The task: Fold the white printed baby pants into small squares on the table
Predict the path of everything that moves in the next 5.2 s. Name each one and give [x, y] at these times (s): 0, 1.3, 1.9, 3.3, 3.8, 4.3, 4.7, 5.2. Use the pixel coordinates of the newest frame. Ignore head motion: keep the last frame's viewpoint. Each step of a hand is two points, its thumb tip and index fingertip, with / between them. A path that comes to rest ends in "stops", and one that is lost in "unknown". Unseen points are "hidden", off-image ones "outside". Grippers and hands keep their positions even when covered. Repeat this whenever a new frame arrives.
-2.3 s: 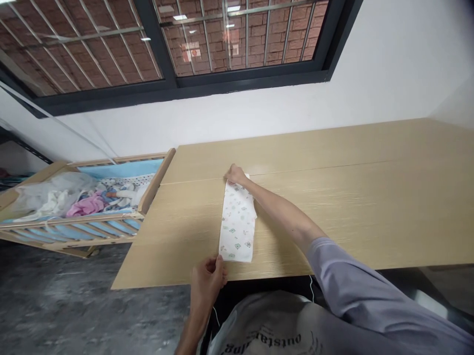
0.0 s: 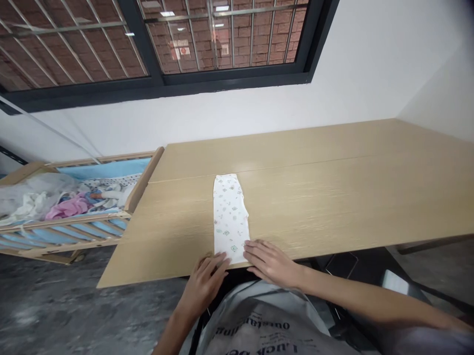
white printed baby pants: [230, 219] [233, 198] [233, 201] [237, 202] [236, 198] stops
left hand: [220, 271]/[231, 262] [241, 222]/[232, 210] [240, 234]/[233, 221] [225, 217]/[226, 218] [221, 190]/[224, 191] [241, 212]/[237, 201] [241, 221]/[236, 204] [242, 212]/[235, 190]
right hand: [251, 270]/[240, 259] [224, 199]/[216, 193] [224, 204]/[215, 194] [254, 210]/[252, 212] [245, 186]/[244, 184] [240, 197]/[235, 188] [227, 220]/[216, 202] [226, 202]/[228, 187]

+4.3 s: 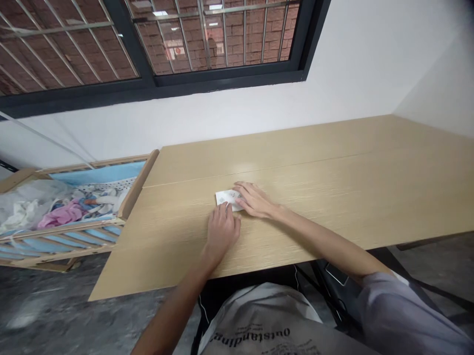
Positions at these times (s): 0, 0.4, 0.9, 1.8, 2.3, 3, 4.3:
left hand: [238, 216]/[233, 205] [238, 225]/[233, 207] [239, 215]/[232, 192] [226, 214]/[227, 214] [225, 198]/[224, 194] [228, 211]/[225, 212] [256, 234]/[247, 226]
right hand: [237, 201]/[232, 191] [224, 225]/[212, 207] [222, 206]/[225, 190] [242, 212]/[239, 193] [248, 194]/[241, 191] [236, 195]/[233, 187] [230, 229]/[217, 219]

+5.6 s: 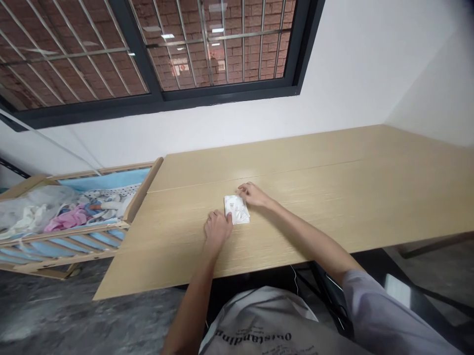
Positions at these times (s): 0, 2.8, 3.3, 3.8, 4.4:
white printed baby pants: [237, 209] hidden [145, 338] [172, 291] [238, 231]

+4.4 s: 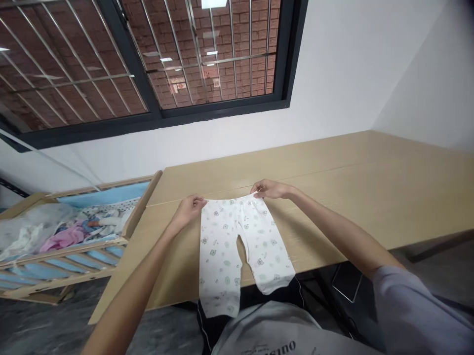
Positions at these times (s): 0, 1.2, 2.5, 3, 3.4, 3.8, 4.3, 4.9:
white printed baby pants: [238, 242] [241, 227] [229, 222] [220, 230] stops
left hand: [208, 201]/[206, 204] [244, 205]/[241, 205] [246, 247]/[246, 256] [208, 258]/[209, 272] [205, 269]/[203, 283] [223, 286]/[224, 275] [232, 291]/[227, 270] [232, 291]/[227, 270]
right hand: [254, 198]/[252, 196] [249, 185]/[250, 183] [231, 180]/[234, 177] [213, 188]/[216, 186] unknown

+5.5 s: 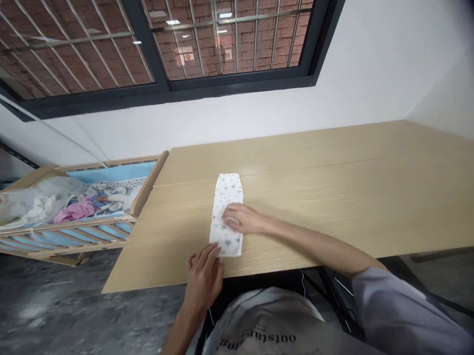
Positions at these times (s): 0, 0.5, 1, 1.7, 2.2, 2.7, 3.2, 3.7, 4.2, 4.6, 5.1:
white printed baby pants: [227, 215] [238, 228] [241, 210] [238, 204] [238, 202] [238, 202] [238, 202] [237, 202] [243, 210] [241, 205] [241, 205]
left hand: [220, 260]/[224, 250] [229, 281]/[241, 275] [229, 212]/[231, 206] [224, 185]/[226, 183] [246, 236]/[237, 226] [242, 235]/[235, 224] [237, 232]/[235, 224] [225, 224]/[229, 224] [228, 218]/[230, 220] [224, 198]/[226, 200] [240, 199]/[235, 189]
right hand: [225, 221]/[223, 221] [259, 276]/[248, 270] [255, 207]/[248, 207] [241, 183]/[240, 186] [226, 226]/[213, 214] [229, 204]/[222, 194] [233, 193]/[228, 182] [253, 218]/[251, 215] [259, 212]/[256, 215] [249, 191]/[248, 191] [246, 200]/[242, 187]

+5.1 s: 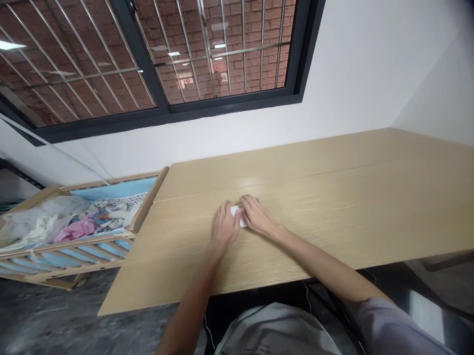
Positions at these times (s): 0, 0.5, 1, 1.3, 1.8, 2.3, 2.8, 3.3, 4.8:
white printed baby pants: [238, 216] [238, 216] [238, 216] [236, 215] [242, 214] [242, 231] [241, 231] [241, 231] [225, 259]
left hand: [236, 211]/[232, 201] [242, 225]/[232, 208] [233, 232]/[231, 217] [231, 225]/[232, 224] [229, 221]/[227, 220] [232, 240]/[230, 240] [249, 252]/[239, 240] [258, 261]/[249, 248] [218, 256]/[215, 267]
right hand: [242, 211]/[238, 198] [242, 228]/[240, 206] [247, 229]/[243, 204] [246, 227]/[242, 212] [248, 204]/[242, 191] [239, 221]/[236, 210] [230, 225]/[222, 217] [235, 247]/[223, 236] [231, 251]/[233, 242]

